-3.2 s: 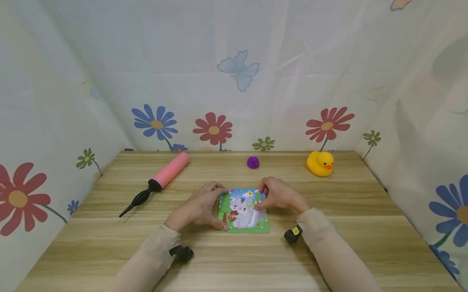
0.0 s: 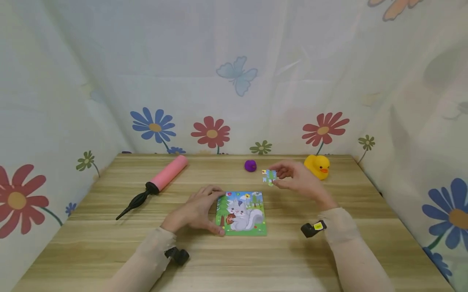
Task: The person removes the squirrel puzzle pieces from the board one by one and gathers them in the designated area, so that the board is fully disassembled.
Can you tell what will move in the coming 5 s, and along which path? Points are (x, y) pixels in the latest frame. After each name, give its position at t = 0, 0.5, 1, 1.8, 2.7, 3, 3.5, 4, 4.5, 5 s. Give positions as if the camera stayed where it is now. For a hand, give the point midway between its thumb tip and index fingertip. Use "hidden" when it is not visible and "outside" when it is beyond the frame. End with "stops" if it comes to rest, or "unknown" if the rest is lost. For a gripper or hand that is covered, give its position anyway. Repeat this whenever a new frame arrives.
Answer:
blue and green jigsaw piece with yellow flower: (270, 176) (299, 172) (315, 180) (316, 199) stops
right hand: (266, 176) (294, 172) (310, 179) (310, 196) (310, 199) (310, 199) (312, 191) (308, 174) (287, 168) (263, 183)

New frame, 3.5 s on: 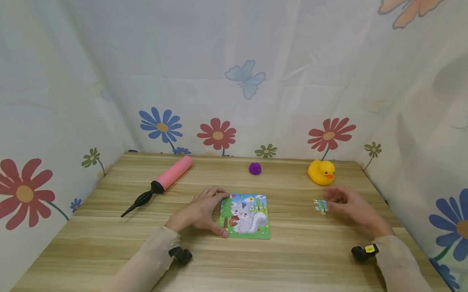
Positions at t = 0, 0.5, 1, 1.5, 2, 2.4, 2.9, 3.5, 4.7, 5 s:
right hand: (317, 196) (314, 178) (292, 172) (268, 186) (259, 198) (255, 204) (253, 210) (251, 214) (252, 210) (252, 210)

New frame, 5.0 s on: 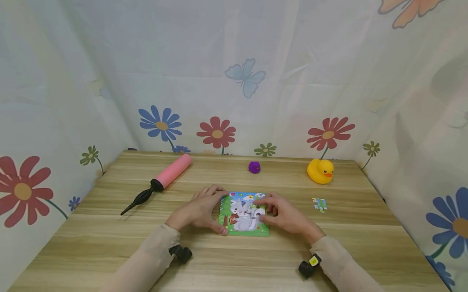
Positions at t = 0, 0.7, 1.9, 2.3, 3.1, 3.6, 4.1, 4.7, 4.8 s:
jigsaw piece with white squirrel tail tip: (257, 211) (269, 197) (324, 183) (328, 194) (327, 222) (326, 227) stops
right hand: (251, 209) (262, 196) (315, 181) (320, 192) (319, 218) (317, 222) stops

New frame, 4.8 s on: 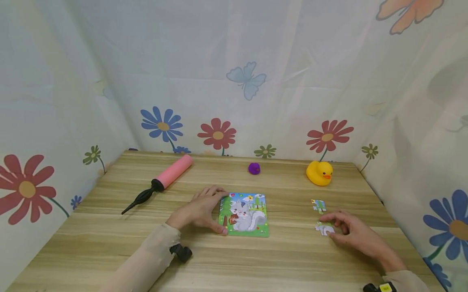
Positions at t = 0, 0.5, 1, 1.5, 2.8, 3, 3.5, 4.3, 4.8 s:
right hand: (316, 224) (317, 220) (319, 213) (307, 200) (257, 206) (255, 209) (253, 216) (251, 222) (251, 222)

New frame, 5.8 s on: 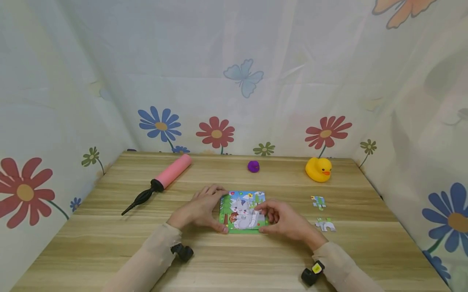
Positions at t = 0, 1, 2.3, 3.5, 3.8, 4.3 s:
jigsaw piece with squirrel tail base and grass: (257, 220) (258, 217) (305, 193) (335, 239) (335, 245) (335, 245)
right hand: (251, 217) (252, 216) (296, 191) (326, 233) (326, 238) (326, 240)

